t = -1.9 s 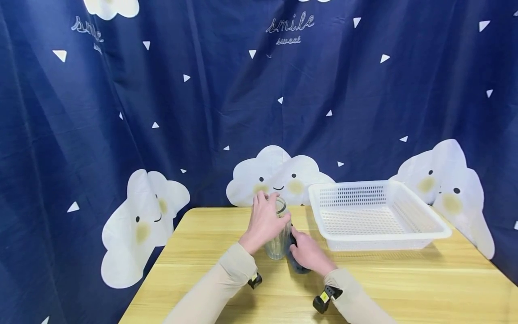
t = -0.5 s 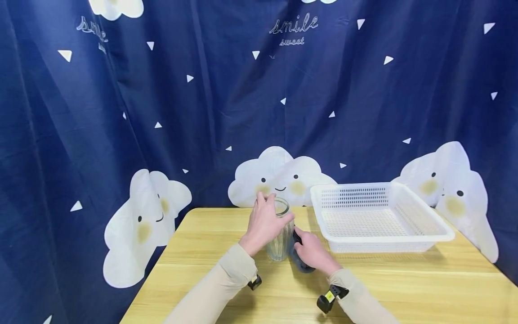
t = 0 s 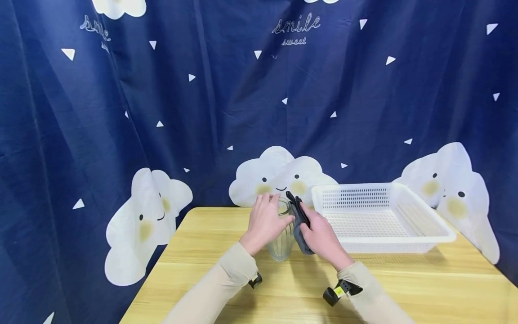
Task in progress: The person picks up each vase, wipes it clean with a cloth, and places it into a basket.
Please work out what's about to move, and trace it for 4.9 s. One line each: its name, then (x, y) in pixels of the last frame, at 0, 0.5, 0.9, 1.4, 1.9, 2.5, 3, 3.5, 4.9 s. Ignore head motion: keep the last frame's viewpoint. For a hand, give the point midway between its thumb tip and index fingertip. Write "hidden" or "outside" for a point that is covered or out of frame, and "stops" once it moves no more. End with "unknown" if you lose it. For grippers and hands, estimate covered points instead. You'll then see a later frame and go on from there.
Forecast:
dark grey cloth: (299, 224) (299, 251) (298, 247) (299, 226) (298, 255) (299, 225) (298, 250) (299, 247) (300, 229)
right hand: (300, 213) (295, 233) (296, 229) (300, 214) (296, 236) (302, 214) (296, 232) (297, 229) (299, 217)

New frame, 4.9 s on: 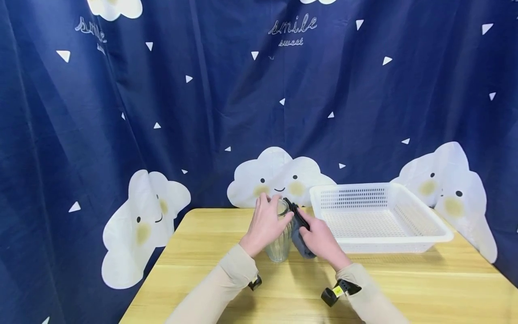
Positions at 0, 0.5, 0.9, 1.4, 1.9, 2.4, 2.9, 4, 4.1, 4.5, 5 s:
dark grey cloth: (298, 230) (297, 246) (296, 254) (298, 224) (295, 252) (297, 247) (296, 227) (297, 225) (297, 226) (296, 248) (297, 248)
right hand: (297, 218) (295, 228) (293, 238) (299, 213) (293, 234) (294, 230) (296, 216) (298, 214) (297, 213) (292, 229) (294, 230)

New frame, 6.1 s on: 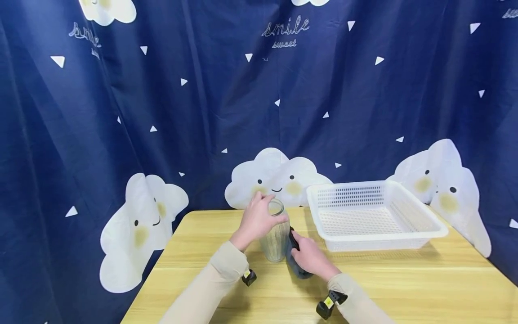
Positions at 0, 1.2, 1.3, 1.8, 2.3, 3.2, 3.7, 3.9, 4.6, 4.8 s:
dark grey cloth: (294, 257) (294, 255) (293, 255) (294, 231) (294, 238) (295, 229) (294, 234) (295, 249) (294, 243) (294, 228)
right hand: (291, 239) (290, 238) (290, 239) (294, 219) (293, 224) (295, 217) (294, 222) (292, 232) (293, 228) (295, 216)

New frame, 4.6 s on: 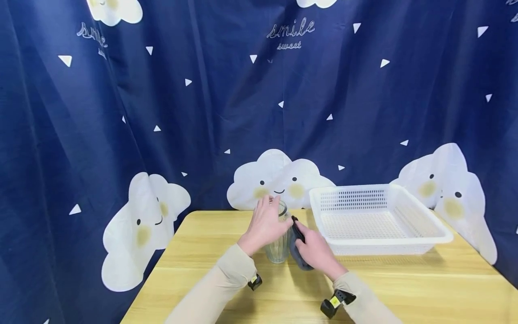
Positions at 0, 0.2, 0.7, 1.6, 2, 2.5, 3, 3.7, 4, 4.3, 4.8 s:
dark grey cloth: (296, 245) (297, 230) (295, 245) (297, 242) (296, 236) (296, 256) (297, 243) (296, 253) (295, 257) (297, 244) (298, 237)
right hand: (295, 230) (297, 218) (294, 230) (296, 226) (296, 224) (292, 242) (296, 227) (294, 235) (292, 241) (296, 228) (296, 224)

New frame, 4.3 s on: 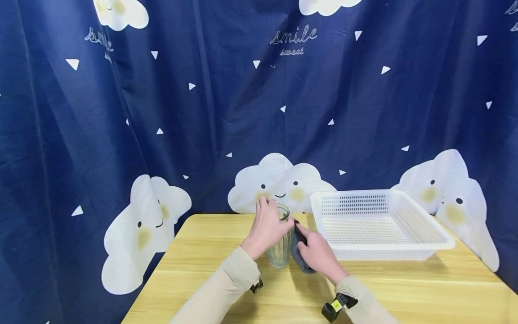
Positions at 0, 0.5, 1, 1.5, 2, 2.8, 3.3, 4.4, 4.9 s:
dark grey cloth: (298, 248) (299, 241) (297, 262) (297, 250) (298, 237) (297, 260) (299, 237) (299, 248) (298, 247)
right hand: (297, 231) (298, 227) (294, 245) (297, 234) (298, 225) (295, 242) (299, 225) (298, 232) (297, 233)

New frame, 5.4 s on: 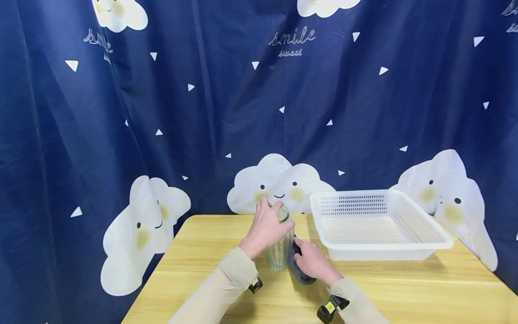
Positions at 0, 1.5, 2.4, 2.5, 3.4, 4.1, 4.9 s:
dark grey cloth: (296, 263) (297, 263) (298, 237) (298, 241) (299, 245) (298, 227) (298, 229)
right hand: (294, 246) (295, 247) (299, 225) (298, 228) (298, 231) (296, 218) (299, 217)

